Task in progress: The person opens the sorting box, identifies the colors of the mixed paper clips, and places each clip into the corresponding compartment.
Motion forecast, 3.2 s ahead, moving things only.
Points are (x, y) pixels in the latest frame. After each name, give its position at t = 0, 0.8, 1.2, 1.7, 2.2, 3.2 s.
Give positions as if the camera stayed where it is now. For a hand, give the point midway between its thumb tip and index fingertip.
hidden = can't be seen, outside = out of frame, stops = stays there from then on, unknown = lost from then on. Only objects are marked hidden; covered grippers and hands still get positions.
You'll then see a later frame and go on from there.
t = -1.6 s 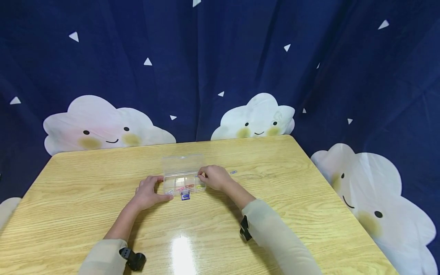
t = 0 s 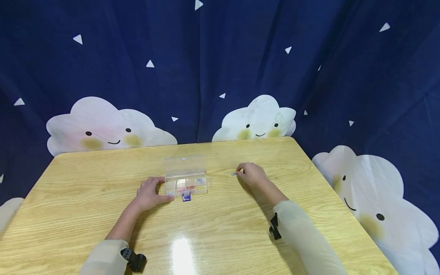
blue paper clip: (234, 173) (234, 175) (233, 175) (218, 172) (205, 174) (202, 176)
right hand: (238, 172) (237, 176) (236, 175) (223, 172) (208, 174) (204, 177)

